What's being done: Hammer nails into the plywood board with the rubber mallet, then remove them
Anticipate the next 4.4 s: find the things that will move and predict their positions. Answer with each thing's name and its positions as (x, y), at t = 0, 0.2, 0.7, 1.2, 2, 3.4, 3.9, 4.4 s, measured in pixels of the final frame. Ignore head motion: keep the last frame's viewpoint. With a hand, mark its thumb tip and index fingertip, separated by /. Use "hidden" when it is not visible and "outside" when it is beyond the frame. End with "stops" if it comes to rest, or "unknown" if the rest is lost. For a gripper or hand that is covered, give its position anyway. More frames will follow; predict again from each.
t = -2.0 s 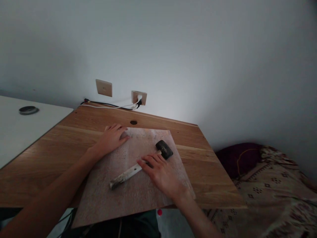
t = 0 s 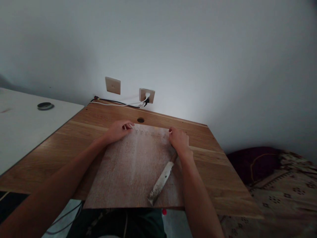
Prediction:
left hand: (132, 129)/(133, 127) (130, 121)/(131, 121) (137, 131)/(139, 130) (138, 129)/(137, 131) (129, 120)/(131, 116) (141, 133)/(142, 134) (143, 124)/(141, 127) (146, 134)/(147, 135)
right hand: (172, 132)/(169, 132) (169, 123)/(166, 121) (165, 131)/(167, 133) (165, 131)/(166, 133) (168, 123)/(167, 126) (159, 134)/(159, 135) (162, 125)/(162, 128) (152, 133)/(153, 133)

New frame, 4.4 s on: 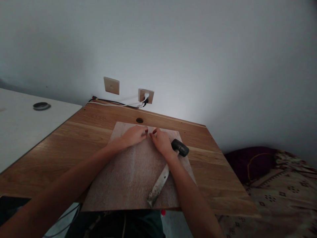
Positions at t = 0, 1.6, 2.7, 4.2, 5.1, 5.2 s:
plywood board: (140, 163) (140, 163) (140, 163) (111, 160) (116, 162) (128, 166)
right hand: (151, 134)/(152, 134) (157, 128)/(152, 127) (164, 125)/(159, 125) (156, 185)/(153, 170) (163, 180)/(161, 174) (177, 179)/(175, 176)

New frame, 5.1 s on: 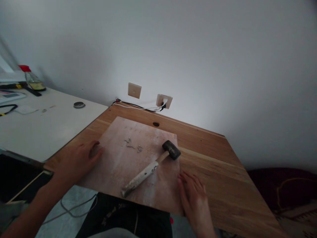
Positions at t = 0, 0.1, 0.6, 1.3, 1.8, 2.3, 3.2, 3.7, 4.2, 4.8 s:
rubber mallet with white handle: (154, 166) (154, 166) (200, 183) (241, 185) (239, 183) (240, 184) (237, 179) (237, 177) (229, 170) (226, 169)
plywood board: (136, 159) (146, 164) (163, 172) stops
small metal nail: hidden hidden hidden (173, 145) (193, 149) (195, 150) (194, 151) (192, 148) stops
left hand: (101, 147)/(97, 145) (111, 153)/(109, 152) (147, 155)/(148, 155) (169, 147)/(172, 149) (189, 149)/(193, 150) (193, 151)/(195, 151) (191, 150)/(194, 152) (189, 149)/(192, 150) (190, 150)/(195, 148) (189, 150)/(195, 146)
right hand: (179, 183)/(176, 177) (193, 186)/(191, 182) (197, 182)/(198, 193) (214, 181)/(206, 179) (209, 177)/(203, 169) (209, 176)/(204, 170) (208, 172)/(207, 170) (205, 166)/(206, 170) (206, 156)/(204, 162) (204, 158)/(199, 160)

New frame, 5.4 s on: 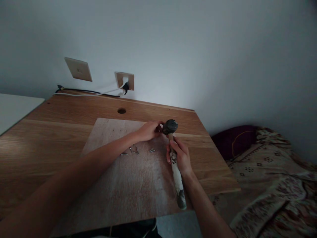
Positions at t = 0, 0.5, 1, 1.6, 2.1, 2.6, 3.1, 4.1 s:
rubber mallet with white handle: (174, 159) (175, 157) (174, 159) (173, 158) (173, 157) (168, 157) (169, 156) (172, 155)
small metal nail: (151, 149) (151, 149) (152, 150) (155, 130) stops
small metal nail: hidden hidden hidden (155, 150) (155, 150) (155, 150) (155, 150) (149, 128)
left hand: (160, 134)/(165, 127) (160, 134)/(165, 127) (150, 150)/(151, 153) (154, 130)/(156, 131) (153, 132)/(156, 132) (152, 133)/(158, 125) (152, 134)/(155, 130) (145, 131)/(149, 131)
right hand: (169, 140)/(167, 143) (171, 138)/(171, 144) (169, 138)/(169, 143) (170, 138)/(169, 143) (169, 138)/(168, 140) (162, 139)/(161, 142) (166, 138)/(165, 141) (170, 137)/(169, 141)

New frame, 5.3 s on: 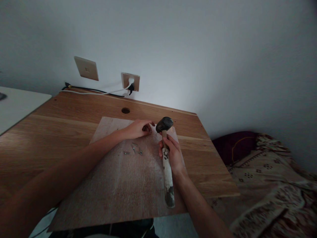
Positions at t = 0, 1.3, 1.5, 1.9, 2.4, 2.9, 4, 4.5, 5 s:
rubber mallet with white handle: (166, 156) (162, 158) (162, 159) (164, 158) (165, 158) (162, 158) (155, 159) (162, 157) (163, 157)
small metal nail: (141, 151) (141, 151) (141, 151) (141, 151) (147, 128) (145, 129) (143, 127) hidden hidden
small metal nail: hidden hidden hidden hidden (134, 149) (134, 149) (134, 149) (134, 149) (143, 128)
left hand: (149, 134)/(154, 128) (149, 134)/(155, 127) (149, 134)/(154, 129) (137, 150)/(140, 142) (141, 129)/(146, 130) (141, 131)/(145, 132) (143, 134)/(149, 129) (137, 145)/(139, 143) (136, 133)/(141, 134)
right hand: (163, 138)/(162, 142) (156, 140)/(157, 145) (156, 141)/(155, 144) (159, 140)/(158, 142) (160, 139)/(158, 142) (158, 141)/(156, 143) (149, 141)/(149, 145) (156, 139)/(156, 144) (159, 138)/(157, 141)

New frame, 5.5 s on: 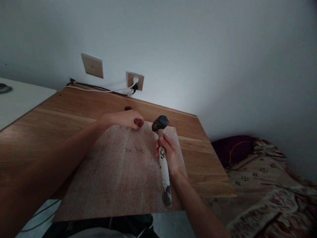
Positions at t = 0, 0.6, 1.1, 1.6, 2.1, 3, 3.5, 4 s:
rubber mallet with white handle: (163, 155) (161, 156) (160, 156) (159, 156) (155, 151) (151, 153) stops
left hand: (137, 129)/(139, 129) (138, 129)/(140, 129) (138, 129)/(139, 130) (138, 130)/(140, 130) (139, 131)/(143, 125) (139, 131)/(144, 122) (139, 130)/(144, 124) (137, 130)/(141, 124)
right hand: (159, 137)/(158, 142) (157, 137)/(155, 143) (157, 138)/(155, 141) (153, 138)/(152, 138) (150, 133)/(149, 133) (142, 138)/(145, 141) (142, 138)/(144, 141) (145, 137)/(146, 138)

